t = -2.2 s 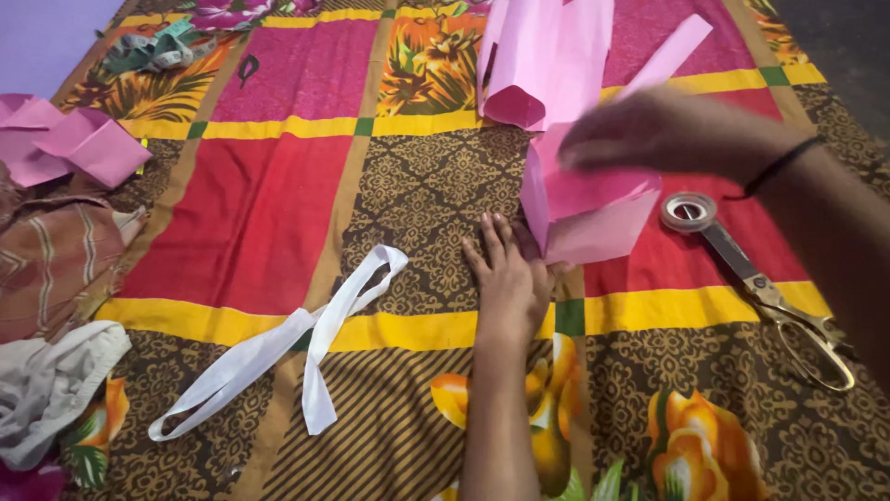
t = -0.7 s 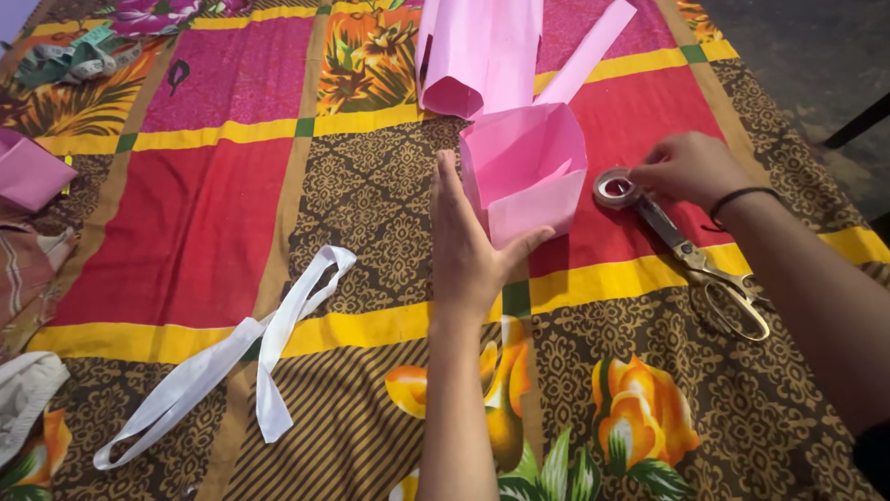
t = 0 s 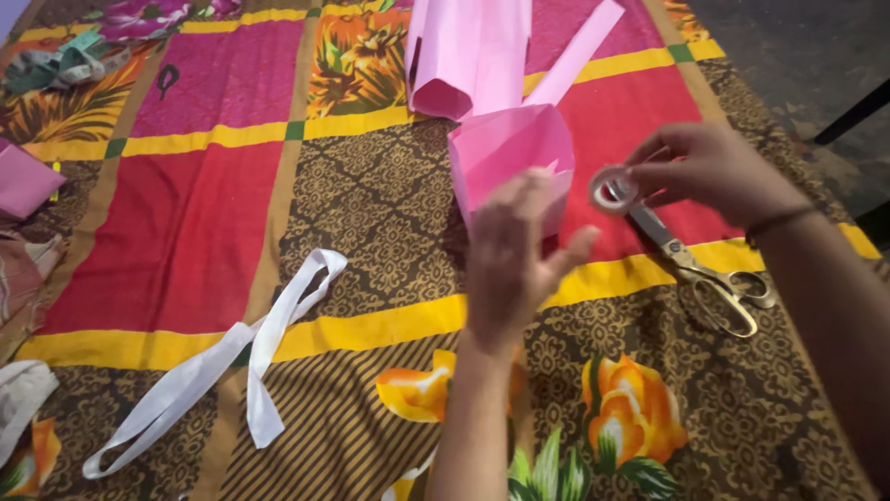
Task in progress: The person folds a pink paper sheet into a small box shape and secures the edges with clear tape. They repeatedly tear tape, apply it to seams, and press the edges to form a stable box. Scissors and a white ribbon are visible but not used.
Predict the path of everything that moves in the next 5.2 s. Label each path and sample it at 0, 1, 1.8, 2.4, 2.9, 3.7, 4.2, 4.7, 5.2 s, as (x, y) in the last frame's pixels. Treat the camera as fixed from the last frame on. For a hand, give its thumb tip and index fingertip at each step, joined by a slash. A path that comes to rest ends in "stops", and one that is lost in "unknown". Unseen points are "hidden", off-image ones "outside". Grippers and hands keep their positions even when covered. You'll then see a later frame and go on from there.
roll of clear tape: (613, 191) (578, 189) (567, 183) (568, 186) (570, 209) (567, 214) (559, 210) (557, 196) (578, 201)
left hand: (605, 240)/(542, 170) (606, 211)/(556, 154) (600, 202)/(539, 154) (597, 215)/(546, 140) (581, 235)/(579, 181) (580, 229)/(578, 195) (569, 226)/(567, 187) (597, 212)/(550, 169) (612, 230)/(578, 168)
right hand: (634, 173)/(631, 170) (613, 204)/(586, 178) (602, 195)/(581, 170) (625, 178)/(602, 123) (602, 216)/(578, 202) (595, 215)/(576, 204) (597, 211)/(577, 182) (601, 196)/(602, 178) (622, 188)/(630, 170)

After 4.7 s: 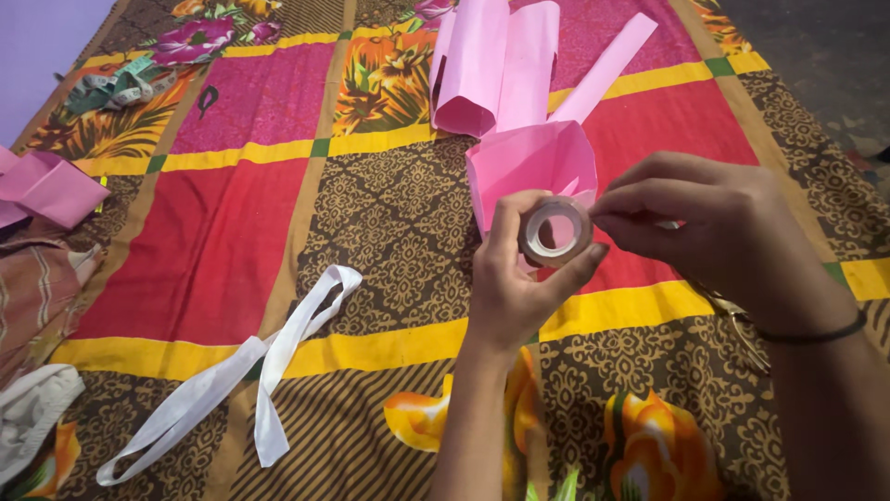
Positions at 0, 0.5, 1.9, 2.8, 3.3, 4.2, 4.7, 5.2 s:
roll of clear tape: (555, 230) (578, 236) (590, 269) (595, 305) (621, 306) (608, 301) (619, 312) (605, 312)
strip of clear tape: hidden (619, 215) (629, 224) (641, 215) (637, 225) (677, 194) (667, 209) (668, 209)
left hand: (600, 248)/(550, 200) (616, 269)/(582, 198) (606, 258)/(602, 233) (593, 261)/(601, 208) (610, 307)/(619, 219) (604, 330)/(625, 268) (609, 275)/(621, 292) (605, 286)/(633, 248)
right hand: (604, 230)/(605, 211) (630, 221)/(638, 202) (682, 175)/(664, 192) (710, 151)/(684, 174) (701, 151)/(679, 162) (760, 125)/(746, 130) (751, 128)/(734, 136) (757, 150)/(720, 163)

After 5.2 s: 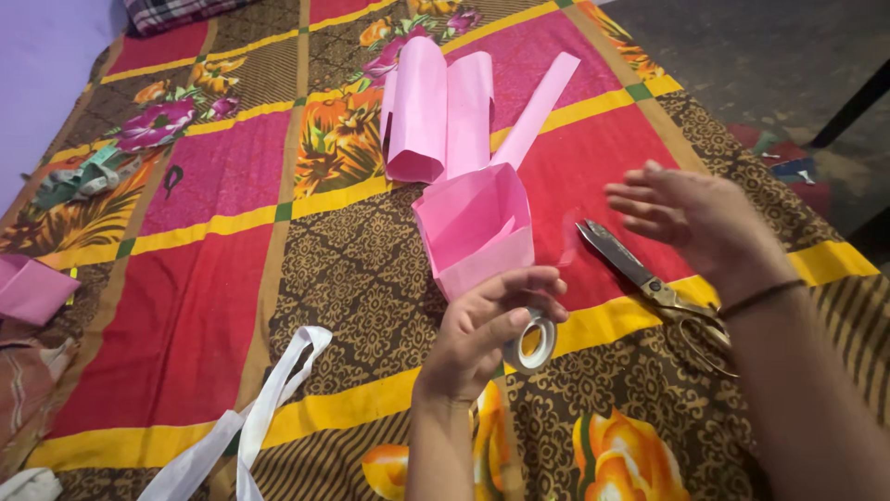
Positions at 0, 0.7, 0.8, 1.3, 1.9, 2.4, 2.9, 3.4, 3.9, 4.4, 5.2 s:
roll of clear tape: (530, 340) (564, 322) (570, 323) (570, 316) (563, 339) (566, 342) (566, 357) (567, 368) (558, 376) (560, 379) (564, 381)
brass-handled scissors: (659, 294) (677, 278) (673, 300) (718, 302) (730, 322) (716, 320) (796, 313) (686, 322) stops
strip of clear tape: (569, 239) hidden hidden hidden (569, 280) (570, 280) (565, 276) (557, 279) (549, 278) (550, 278) (553, 285)
left hand: (524, 317)/(549, 276) (584, 301)/(584, 245) (590, 309)/(589, 245) (597, 326)/(591, 261) (590, 348)/(595, 271) (598, 369)/(602, 276) (599, 378)/(583, 250) (601, 388)/(578, 245) (589, 401)/(570, 248) (583, 411)/(570, 260) (581, 419)/(572, 268)
right hand: (651, 171)/(626, 184) (714, 296)/(720, 278) (696, 333)/(720, 320) (761, 323)/(765, 329) (770, 360)/(794, 339) (747, 368)/(774, 336) (834, 357)/(847, 326) (595, 349)/(593, 333) (604, 337)/(600, 340) (604, 356)/(592, 350) (603, 350)/(595, 349)

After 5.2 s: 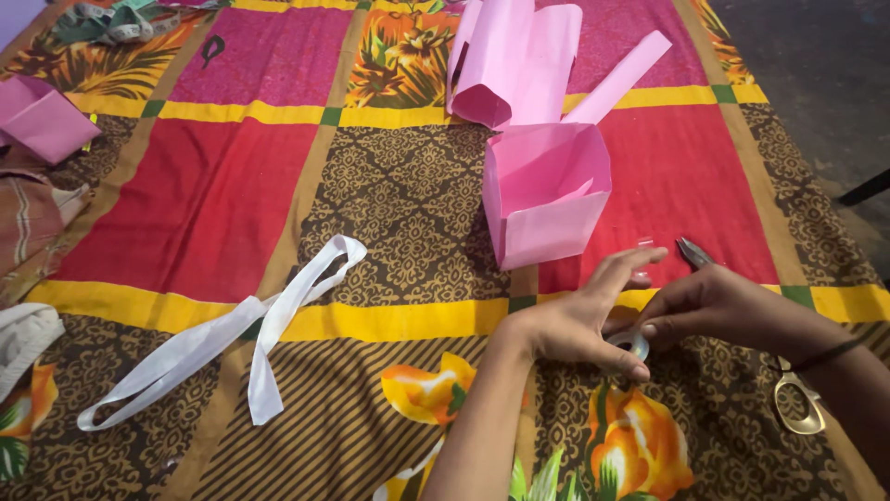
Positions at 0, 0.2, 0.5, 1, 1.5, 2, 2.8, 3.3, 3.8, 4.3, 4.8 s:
pink folded paper box: (547, 193) (547, 193) (547, 193) (547, 193) (547, 193) (547, 193) (547, 193) (547, 193) (547, 193) (557, 179) (554, 183)
roll of clear tape: (626, 348) (626, 347) (627, 349) (629, 353) (688, 317) (704, 327) stops
strip of clear tape: (644, 259) (644, 255) (646, 257) (649, 259) (663, 220) (679, 232) (708, 252) (695, 233) (684, 218) (694, 166) (704, 159)
left hand: (643, 383)/(661, 248) (642, 380)/(659, 250) (644, 384)/(664, 247) (646, 385)/(667, 253) (666, 316)/(673, 228) (706, 281)/(679, 304) (688, 301)/(687, 276) (622, 267)/(673, 277) (590, 217)/(639, 201) (577, 211)/(577, 206) (594, 207)/(584, 206)
right hand: (653, 331)/(639, 329) (651, 330)/(643, 330) (656, 344)/(648, 337) (656, 345)/(644, 336) (714, 317)/(702, 296) (702, 260)/(654, 253) (728, 199)/(667, 242) (717, 256)/(673, 255) (726, 245)/(695, 242) (710, 191)/(693, 169) (693, 195)/(694, 162)

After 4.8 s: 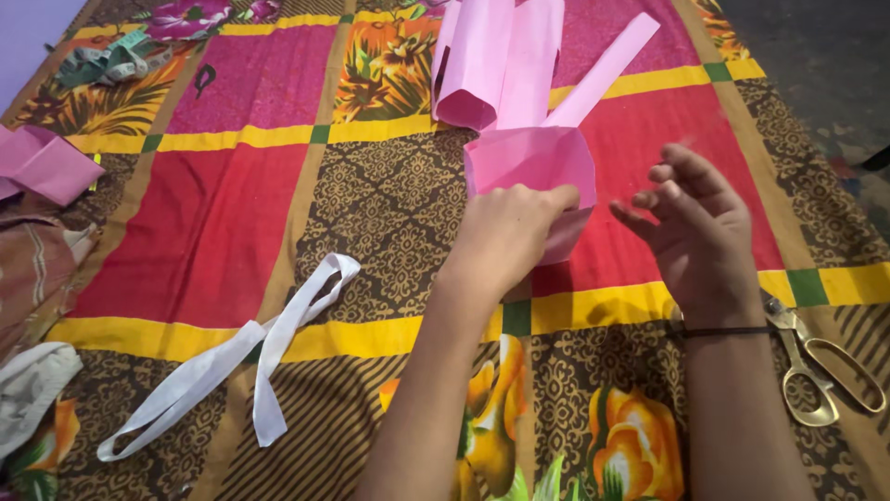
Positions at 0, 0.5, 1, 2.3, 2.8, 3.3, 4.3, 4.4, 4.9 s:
strip of clear tape: (681, 150) (707, 150) (623, 197) (599, 183) (599, 181) (595, 175) (582, 193) stops
left hand: (570, 212)/(561, 210) (551, 245)/(566, 207) (520, 234)/(548, 201) (525, 234)/(546, 211) (519, 230)/(551, 214) (511, 228)/(553, 208) (515, 232)/(552, 213) (515, 231)/(552, 214) (543, 237)/(550, 221)
right hand: (673, 189)/(672, 153) (677, 209)/(668, 181) (644, 241)/(640, 209) (605, 216)/(607, 191) (603, 214)/(604, 184) (598, 218)/(609, 176) (580, 218)/(601, 169) stops

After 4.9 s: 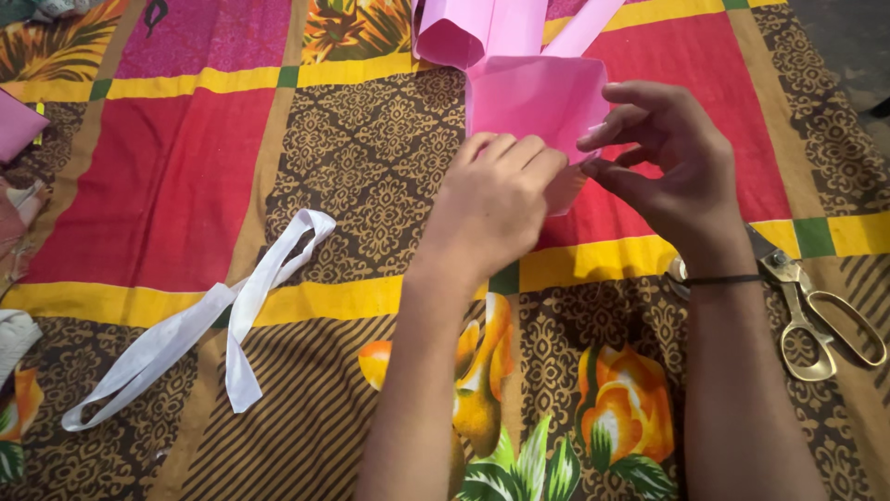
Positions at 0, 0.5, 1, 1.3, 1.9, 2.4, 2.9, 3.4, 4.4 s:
pink folded paper box: (537, 131) (531, 126) (536, 124) (529, 127) (528, 127) (532, 123) (535, 120) (522, 139) (526, 167)
left hand: (543, 187)/(552, 168) (581, 167)/(556, 157) (573, 184)/(564, 155) (579, 168)/(563, 151) (579, 164)/(553, 156) (580, 166)/(550, 153) (537, 171)/(540, 134) (498, 194)/(471, 118) (483, 134)/(446, 88)
right hand: (587, 170)/(610, 94) (589, 171)/(609, 91) (591, 133)/(595, 80) (579, 139)/(565, 95) (618, 166)/(566, 118) (599, 203)/(544, 131) (571, 197)/(540, 139) (606, 177)/(570, 155) (576, 150)/(577, 126)

